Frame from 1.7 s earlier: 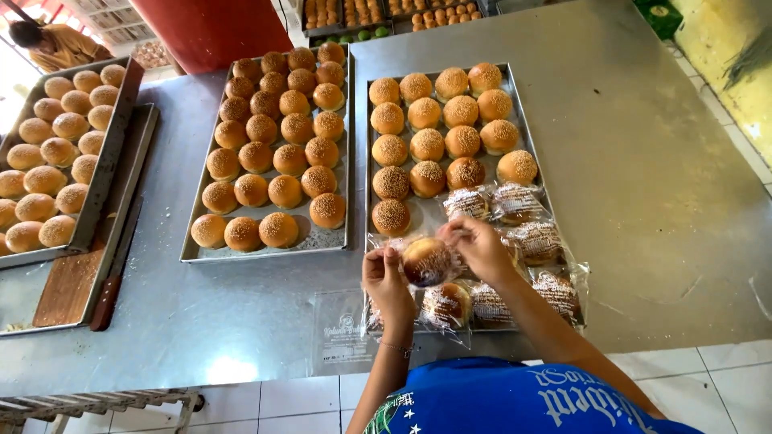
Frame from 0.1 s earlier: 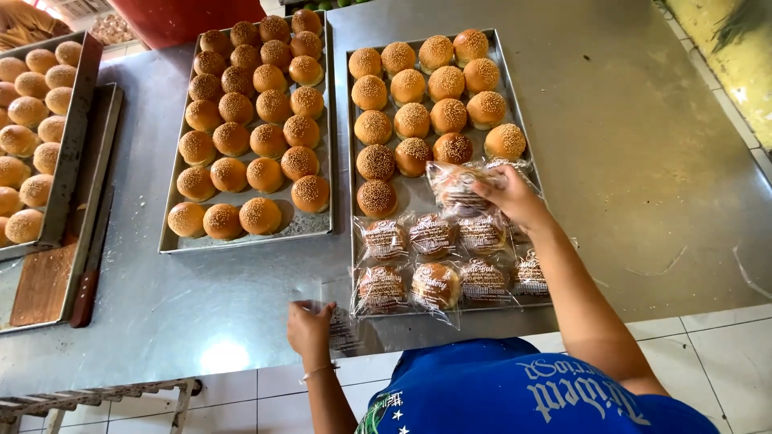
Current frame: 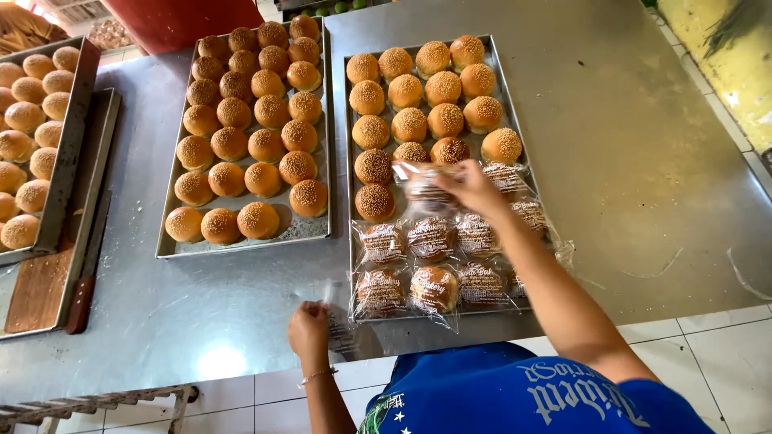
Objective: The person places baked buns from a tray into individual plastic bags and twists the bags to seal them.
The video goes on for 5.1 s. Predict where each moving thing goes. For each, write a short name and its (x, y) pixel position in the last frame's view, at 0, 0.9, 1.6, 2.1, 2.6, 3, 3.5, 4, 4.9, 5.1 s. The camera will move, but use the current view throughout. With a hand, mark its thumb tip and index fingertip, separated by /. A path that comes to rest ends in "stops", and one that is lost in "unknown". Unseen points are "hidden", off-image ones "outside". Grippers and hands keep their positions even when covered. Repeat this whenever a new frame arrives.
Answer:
dark sesame bun: (374, 203) (374, 203) (376, 205) (367, 198) (418, 234) (434, 254) (432, 269) (444, 274) (413, 260) (417, 263)
clear printed plastic bag: (335, 316) (321, 303) (323, 300) (372, 292) (429, 297) (440, 300) (440, 290) (447, 282) (417, 258) (420, 261)
left hand: (325, 307)/(322, 315) (293, 297)/(294, 305) (297, 305)/(296, 301) (345, 285)/(348, 282) (423, 274)/(413, 280) (437, 279)/(430, 272) (429, 256)/(424, 257) (417, 247)/(424, 240) (386, 239)/(395, 238) (405, 242)/(404, 243)
right hand: (438, 176)/(451, 172) (670, 168)/(695, 148) (369, 193)/(390, 187) (363, 205)/(369, 179) (415, 200)/(398, 203) (423, 239)/(416, 232) (417, 259)/(411, 255) (417, 236)/(411, 244) (437, 236)/(432, 245) (423, 237)/(417, 242)

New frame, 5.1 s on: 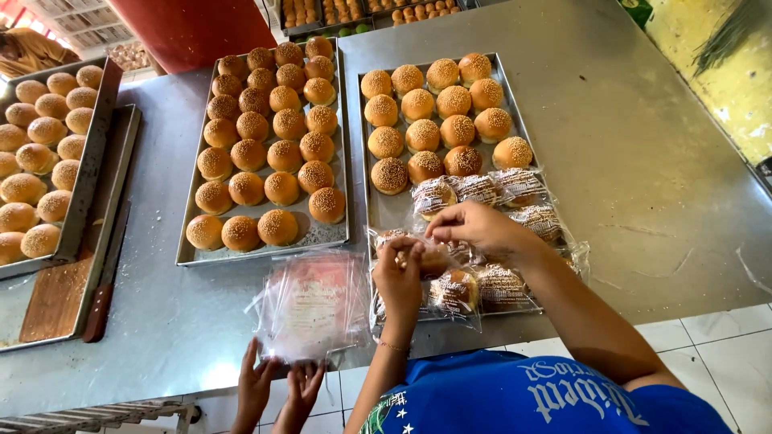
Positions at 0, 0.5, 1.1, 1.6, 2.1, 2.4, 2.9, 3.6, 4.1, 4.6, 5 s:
dark sesame bun: (431, 259) (430, 266) (420, 259) (433, 267) (430, 268) (432, 270) (411, 251) (419, 251) (422, 246) (422, 249) (406, 199)
clear printed plastic bag: (432, 259) (430, 266) (422, 257) (433, 267) (431, 267) (432, 269) (411, 250) (419, 250) (422, 245) (422, 249) (406, 199)
left hand: (417, 243)/(415, 243) (430, 252)/(414, 245) (408, 247)/(387, 241) (428, 250)/(405, 239) (424, 251)/(400, 242) (425, 251)/(402, 240) (381, 247)/(367, 245) (382, 241)/(369, 243) (386, 247)/(397, 245) (405, 257)/(396, 247) (315, 275)/(290, 280)
right hand: (434, 236)/(428, 242) (432, 257)/(434, 255) (480, 213)/(473, 217) (429, 253)/(428, 250) (426, 248)/(427, 249) (428, 253)/(432, 254) (569, 208)/(574, 211) (451, 227)/(453, 228) (458, 231)/(447, 230) (446, 237)/(445, 236) (429, 178)/(431, 182)

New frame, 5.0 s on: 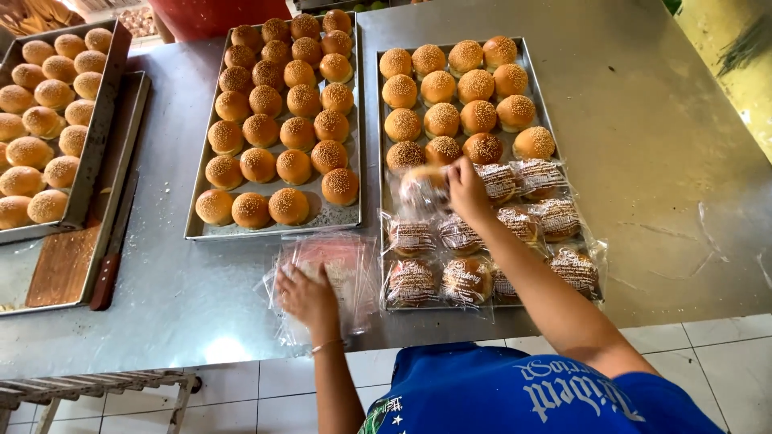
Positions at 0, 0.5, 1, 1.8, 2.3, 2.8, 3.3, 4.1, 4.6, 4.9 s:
dark sesame bun: (423, 188) (401, 194) stops
clear printed plastic bag: (423, 188) (399, 194) (402, 198) stops
golden sesame bun: (533, 143) (533, 143) (533, 143) (528, 152) (528, 150) (504, 125) (494, 188) (478, 220) (481, 217) (471, 212)
clear printed plastic bag: (326, 287) (328, 287) (317, 284) (309, 278) (318, 279) (383, 245) (435, 243) (464, 235) (477, 225) (470, 218)
left hand: (325, 260)/(300, 263) (315, 283)/(280, 271) (289, 274)/(283, 263) (286, 276)/(279, 268) (299, 279)/(295, 273) (388, 239)/(384, 237) (435, 226)/(429, 224) (446, 233)/(445, 213) (464, 231)/(458, 200) (471, 222)/(456, 192)
right hand: (448, 168)/(450, 172) (399, 198)/(396, 172) (398, 212)/(397, 183) (517, 139)/(535, 140) (511, 138)/(532, 134) (500, 118)/(502, 104) (507, 153)/(479, 140) (490, 186)/(476, 192) (482, 222)/(487, 190) (476, 219)/(480, 185)

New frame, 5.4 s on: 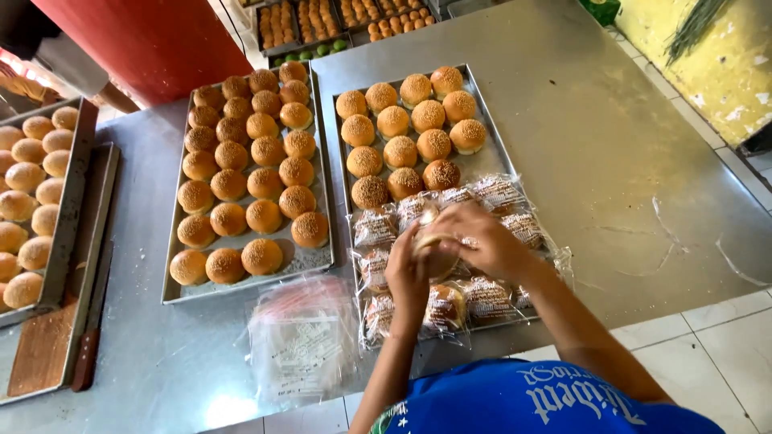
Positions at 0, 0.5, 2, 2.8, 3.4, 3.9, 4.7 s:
golden sesame bun: (437, 251) (433, 265) (430, 291) (422, 295) (424, 283) (435, 282) (479, 158)
clear printed plastic bag: (437, 253) (433, 265) (429, 289) (420, 290) (419, 278) (433, 280) (484, 155)
left hand: (432, 248)/(415, 222) (400, 260)/(415, 238) (404, 255)/(409, 273) (367, 264)/(387, 267) (385, 267)/(376, 257) (384, 275)/(395, 291) (315, 298)/(291, 295)
right hand: (449, 237)/(439, 228) (438, 246)/(433, 240) (424, 229)/(426, 232) (448, 241)/(434, 241) (455, 234)/(454, 231) (469, 236)/(472, 246) (485, 144)/(494, 146)

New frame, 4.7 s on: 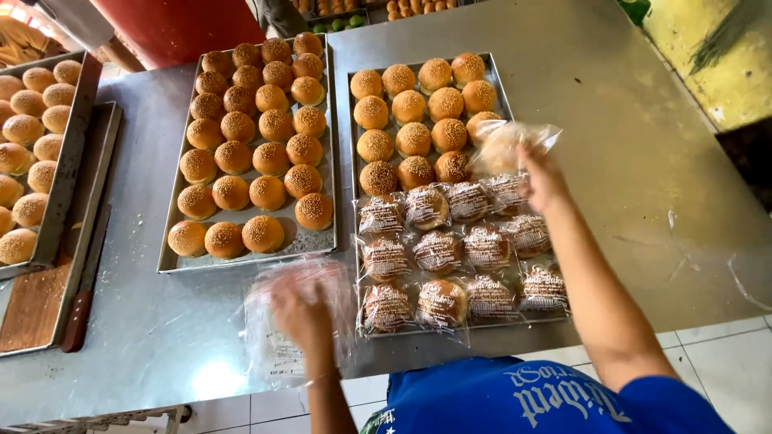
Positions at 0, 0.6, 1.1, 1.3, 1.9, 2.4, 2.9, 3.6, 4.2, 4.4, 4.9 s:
golden sesame bun: (504, 148) (487, 160) (499, 162) stops
clear printed plastic bag: (511, 146) (486, 159) (501, 161) stops
dark sesame bun: (452, 168) (452, 168) (443, 162) (445, 165) (452, 155) (484, 157) (506, 186) (469, 244) (461, 259) (463, 288) (460, 294)
clear printed plastic bag: (302, 332) (302, 332) (302, 332) (302, 332) (307, 319) (311, 313) (312, 310) (325, 313) (439, 308) (441, 315) (452, 321)
left hand: (319, 277)/(295, 272) (294, 307)/(257, 307) (267, 307)/(259, 314) (288, 325)/(241, 324) (318, 334)/(296, 337) (315, 335)/(296, 341) (295, 320)/(297, 321) (311, 291)/(301, 291) (427, 297)/(419, 284) (439, 303)/(429, 301) (454, 309)/(441, 298)
right hand: (511, 134)/(520, 136) (488, 158)/(490, 142) (442, 154)/(455, 159) (441, 155)/(457, 167) (456, 153)/(464, 152) (502, 156)/(495, 147) (525, 185)/(510, 168) (477, 214)/(471, 207) (464, 230)/(451, 196) (461, 234)/(434, 233) (459, 265)/(433, 254)

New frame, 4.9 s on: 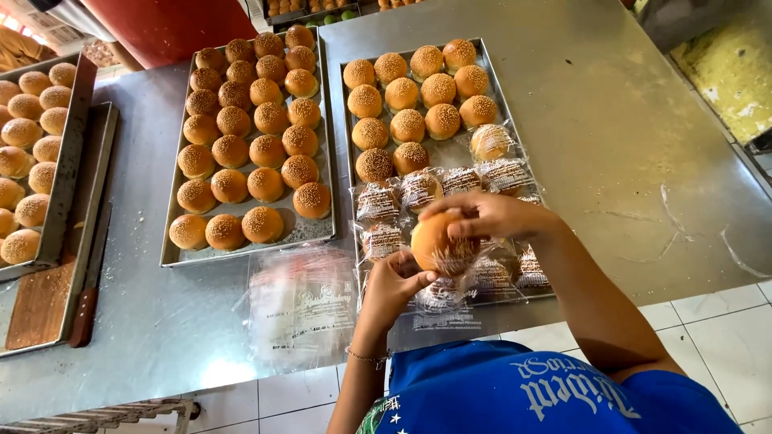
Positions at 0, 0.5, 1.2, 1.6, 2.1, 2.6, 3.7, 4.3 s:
dark sesame bun: (444, 242) (432, 240) (441, 269) (440, 268) (440, 252) stops
clear printed plastic bag: (444, 289) (438, 270) (441, 269) (440, 266) (442, 252) stops
left hand: (446, 278)/(434, 269) (397, 235)/(412, 243) (412, 226)/(426, 224) (418, 221)/(426, 219) (433, 235)/(428, 231) (436, 238)/(431, 237) (432, 236)/(421, 239) (435, 234)/(423, 237)
right hand: (447, 230)/(425, 225) (433, 231)/(419, 214) (429, 248)/(436, 255) (439, 251)/(439, 259) (444, 225)/(443, 228) (444, 244)/(451, 245) (473, 207)/(472, 218) (439, 234)/(445, 240)

